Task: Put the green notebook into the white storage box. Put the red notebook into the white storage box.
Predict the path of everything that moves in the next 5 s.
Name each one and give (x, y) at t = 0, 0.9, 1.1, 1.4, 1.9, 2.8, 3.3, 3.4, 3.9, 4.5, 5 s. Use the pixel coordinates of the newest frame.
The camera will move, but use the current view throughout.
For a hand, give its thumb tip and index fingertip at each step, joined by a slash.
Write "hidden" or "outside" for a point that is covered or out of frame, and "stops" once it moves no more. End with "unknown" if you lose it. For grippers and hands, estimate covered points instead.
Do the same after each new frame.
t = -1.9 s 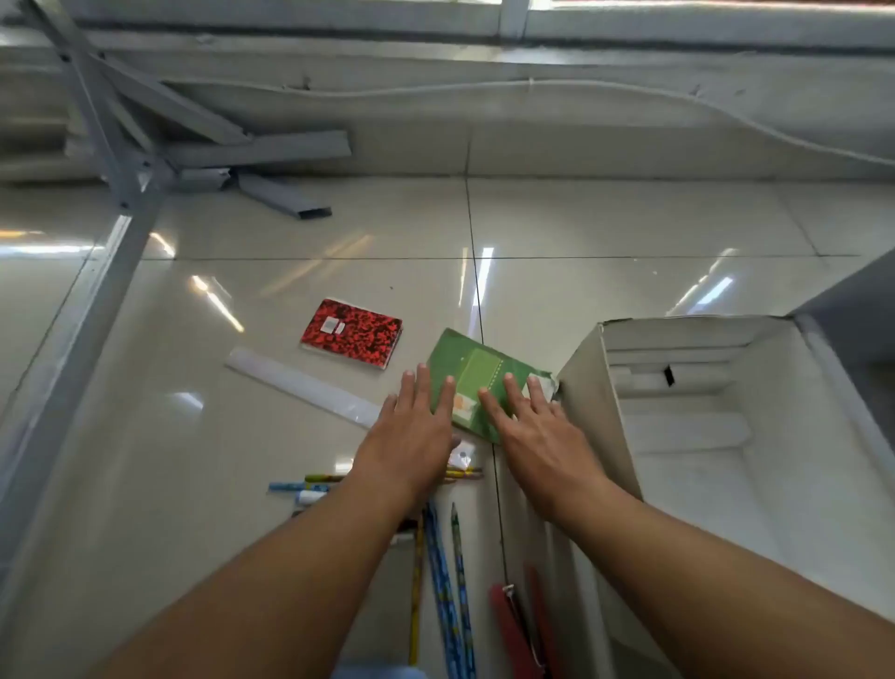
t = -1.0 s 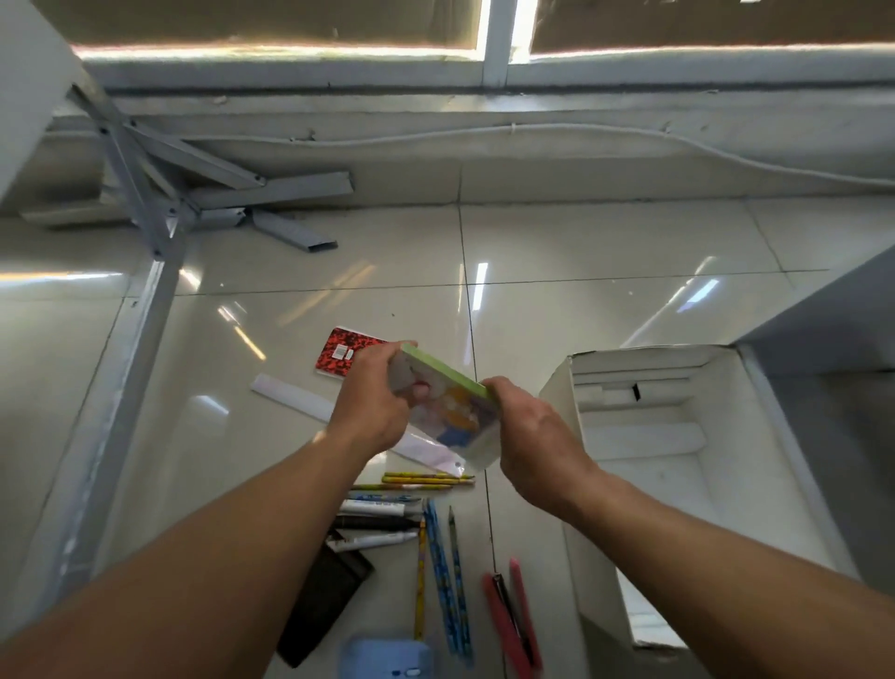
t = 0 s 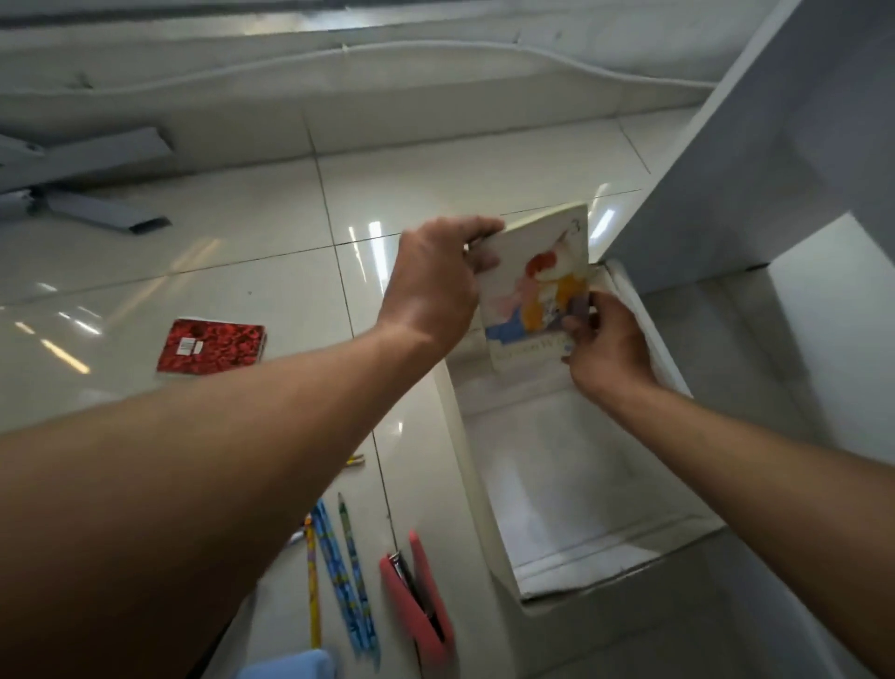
green notebook with illustrated cover: (531, 287) (485, 327) (488, 333) (481, 335) (481, 330) (483, 346) stops
red patterned notebook: (213, 347) (213, 347) (213, 347) (213, 347) (213, 347) (213, 347) (213, 347) (218, 349) (226, 353) (255, 300) (266, 278)
left hand: (480, 243)/(498, 214) (467, 300)/(466, 284) (472, 316)/(469, 293) (465, 318)/(469, 279) (438, 272)/(452, 284) (361, 246)/(344, 238) (202, 382)/(175, 336) (199, 374)/(170, 335) (213, 390)/(191, 347) (229, 301)/(236, 286) (212, 243)/(206, 203)
right hand: (574, 308)/(561, 303) (514, 350)/(508, 322) (500, 365)/(497, 343) (499, 355)/(507, 341) (518, 343)/(520, 343) (403, 242)/(402, 246) (259, 392)/(251, 354) (245, 391)/(239, 339) (233, 387)/(247, 361) (274, 328)/(302, 263) (316, 299)/(304, 315)

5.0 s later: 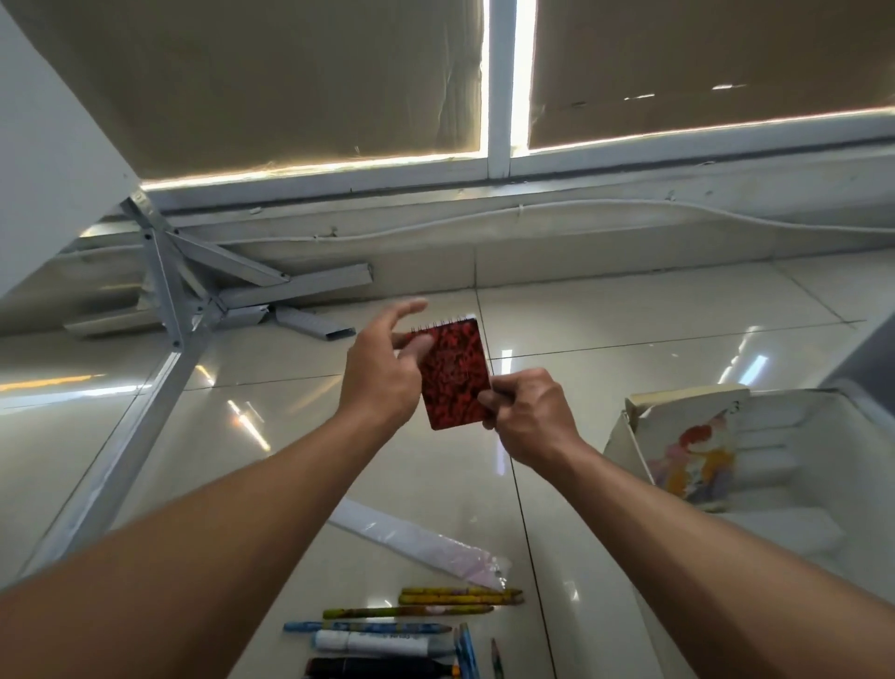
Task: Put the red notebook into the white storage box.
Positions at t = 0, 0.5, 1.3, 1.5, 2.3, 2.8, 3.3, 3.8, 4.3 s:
red patterned notebook: (453, 372) (683, 231) (792, 441) (796, 457) (774, 472) (770, 474) (767, 465) (744, 480) (744, 480)
left hand: (425, 333)/(428, 301) (685, 153)/(667, 157) (816, 402)/(798, 399) (812, 411)/(798, 415) (796, 416)/(795, 416) (801, 422)/(788, 419) (782, 446)/(777, 435) (793, 415)/(823, 347) (505, 455)/(484, 366)
right hand: (492, 398)/(479, 412) (726, 254)/(726, 227) (852, 448)/(834, 442) (868, 447)/(842, 443) (849, 456)/(820, 467) (847, 479)/(824, 490) (783, 497)/(754, 485) (832, 409)/(818, 378) (505, 479)/(494, 404)

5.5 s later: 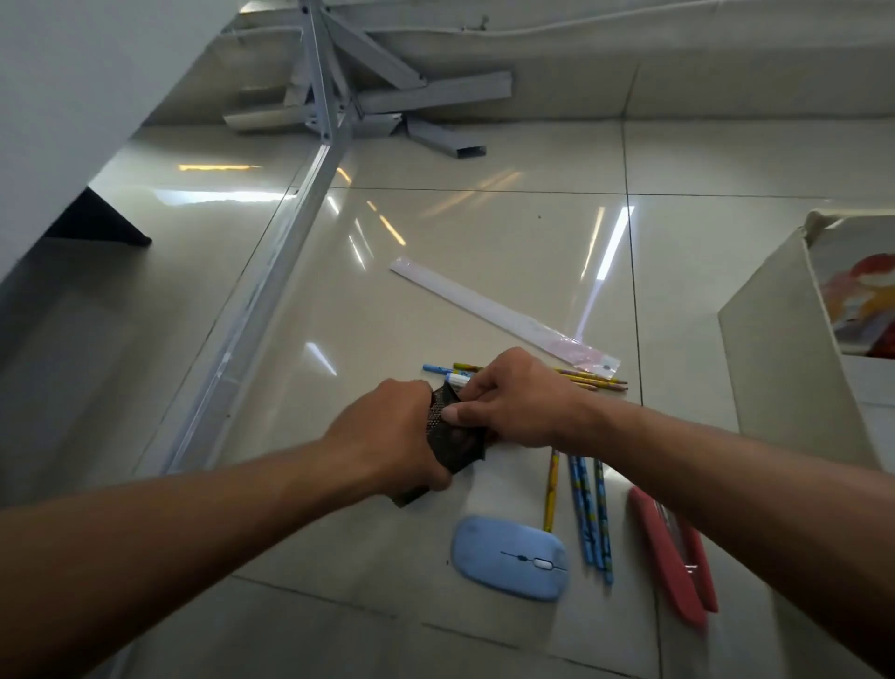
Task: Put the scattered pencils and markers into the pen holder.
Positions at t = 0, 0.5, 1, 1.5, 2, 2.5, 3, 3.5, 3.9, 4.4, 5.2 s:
black mesh pen holder: (445, 437) (386, 374) (363, 342) (361, 351) (359, 348) (357, 346) (356, 347) (348, 354) (336, 367) (346, 358) (354, 350)
pair of yellow pencils: (593, 379) (593, 379) (593, 379) (572, 376) (573, 385) (529, 344) (399, 223) (327, 286) (328, 323) (346, 344) (364, 343)
left hand: (450, 480)/(426, 425) (411, 404)/(384, 338) (410, 366)/(363, 325) (404, 375)/(360, 342) (403, 372)/(364, 340) (402, 375)/(360, 341) (403, 383)/(362, 349) (401, 377)/(355, 338) (400, 388)/(361, 356) (401, 379)/(360, 352) (402, 378)/(356, 345)
right hand: (446, 412)/(457, 424) (502, 334)/(497, 336) (539, 362)/(534, 348) (537, 373)/(537, 358) (539, 378)/(535, 372) (502, 326)/(499, 300) (392, 230)/(356, 212) (327, 312)/(332, 307) (349, 347)/(342, 331) (337, 331)/(350, 308) (358, 275)/(350, 272)

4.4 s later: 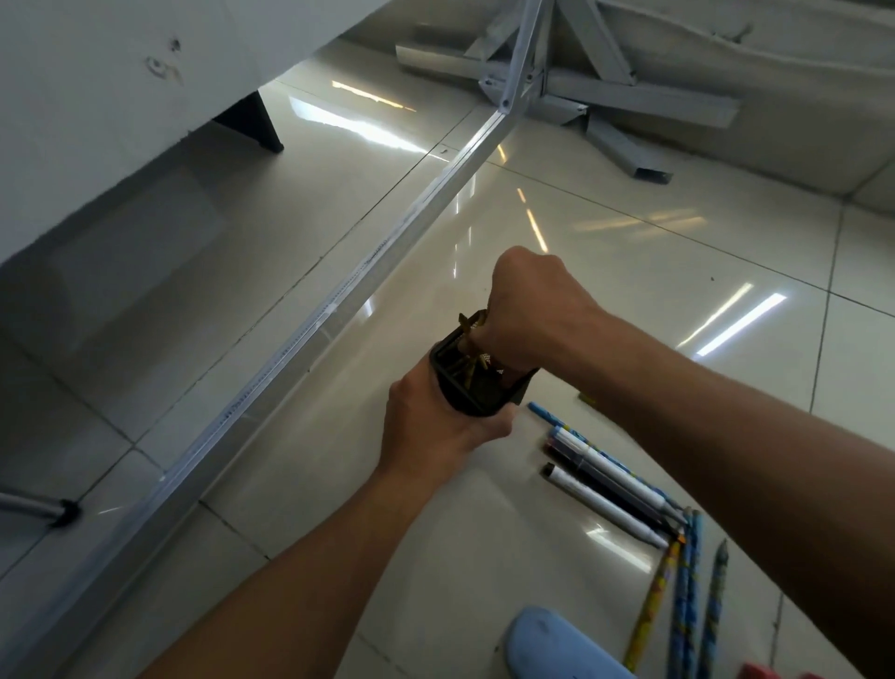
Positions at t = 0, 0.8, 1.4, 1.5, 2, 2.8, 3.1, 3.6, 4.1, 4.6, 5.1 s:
pair of yellow pencils: (471, 350) (484, 353) (488, 352) (489, 352) (487, 352) (488, 350) (488, 350) (487, 349) (485, 346) (484, 347) (477, 369)
yellow-green and blue pencil pair: (562, 417) (562, 417) (562, 417) (646, 456) (588, 442) (586, 446) (610, 428) (626, 401) (629, 342) (607, 355) (510, 272)
right hand: (466, 331)/(497, 314) (520, 280)/(511, 273) (651, 458)/(664, 429) (649, 455)/(655, 437) (590, 437)/(585, 425) (593, 442)/(606, 443) (583, 411)/(582, 397) (617, 413)/(592, 393) (607, 359)/(607, 347) (580, 379)/(586, 359) (494, 292)/(493, 280)

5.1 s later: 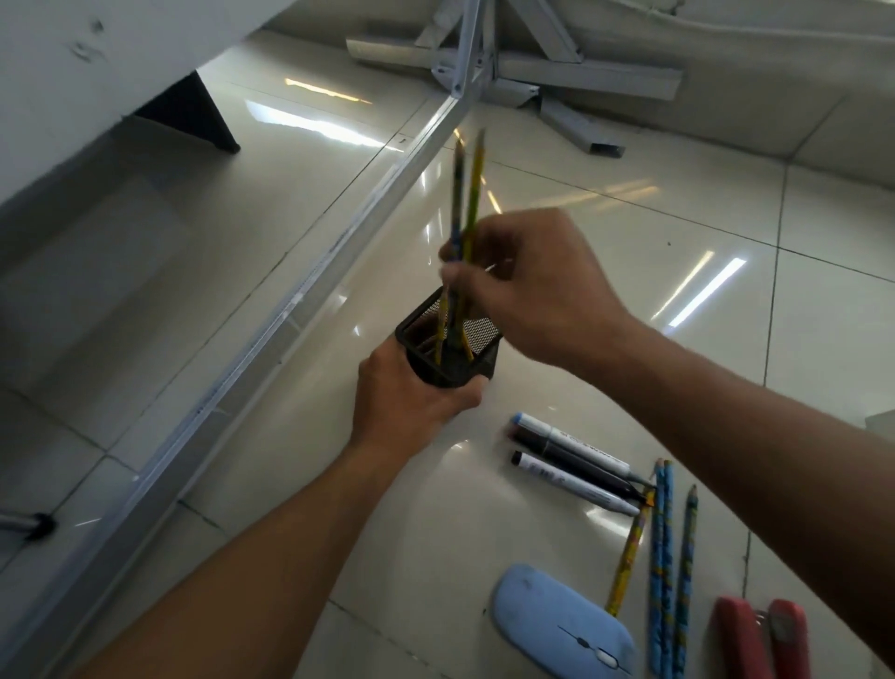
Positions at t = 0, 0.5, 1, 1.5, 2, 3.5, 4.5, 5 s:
black mesh pen holder: (447, 340) (431, 353) (436, 358) (452, 336) (449, 337) (448, 340) (441, 350) (451, 340)
pair of yellow pencils: (445, 343) (446, 336) (448, 330) (450, 323) (451, 323) (461, 350) (456, 325) (453, 313)
yellow-green and blue pencil pair: (463, 241) (422, 298) (401, 313) (402, 313) (400, 315) (403, 309) (394, 310) (393, 311)
white marker with blue end: (578, 448) (578, 448) (578, 448) (578, 448) (576, 448) (453, 292) (432, 331) (431, 328)
left hand: (485, 379)/(448, 334) (483, 379)/(449, 338) (486, 381)/(444, 338) (488, 377)/(446, 347) (492, 378)/(441, 341) (486, 381)/(444, 337) (488, 382)/(445, 343) (493, 379)/(443, 354)
right hand: (450, 262)/(449, 252) (416, 322)/(434, 312) (420, 326)/(419, 318) (566, 431)/(570, 414) (566, 470)/(568, 435) (445, 299)/(455, 278) (440, 310)/(446, 306) (670, 482)/(703, 488)

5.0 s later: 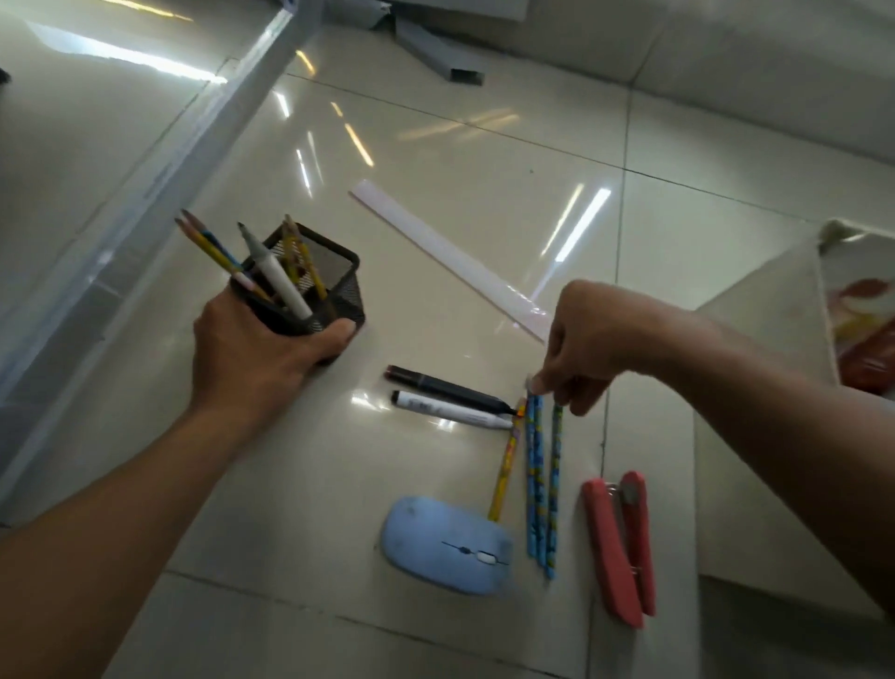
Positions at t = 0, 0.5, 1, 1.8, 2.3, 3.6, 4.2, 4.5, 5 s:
pair of yellow pencils: (298, 253) (295, 253) (302, 254) (294, 257) (295, 257) (312, 279) (293, 257) stops
pair of blue patterned pencils: (547, 483) (544, 479) (554, 472) (538, 474) (474, 318) (268, 246) (286, 237) stops
black and white marker pair: (452, 400) (452, 400) (452, 400) (452, 400) (452, 400) (452, 400) (452, 400) (443, 405) (429, 392)
left hand: (352, 319)/(300, 302) (352, 321)/(295, 296) (355, 314)/(315, 278) (350, 321)/(293, 297) (350, 320)/(294, 295) (351, 324)/(291, 284) (350, 315)/(288, 285) (351, 313)/(286, 282) (348, 318)/(294, 291)
right hand: (531, 391)/(561, 391) (532, 428)/(572, 437) (539, 419)/(563, 429) (512, 412)/(536, 415) (455, 258)/(472, 262) (264, 225)/(289, 212) (415, 415)/(421, 372) (416, 432)/(425, 387) (404, 393)/(399, 358)

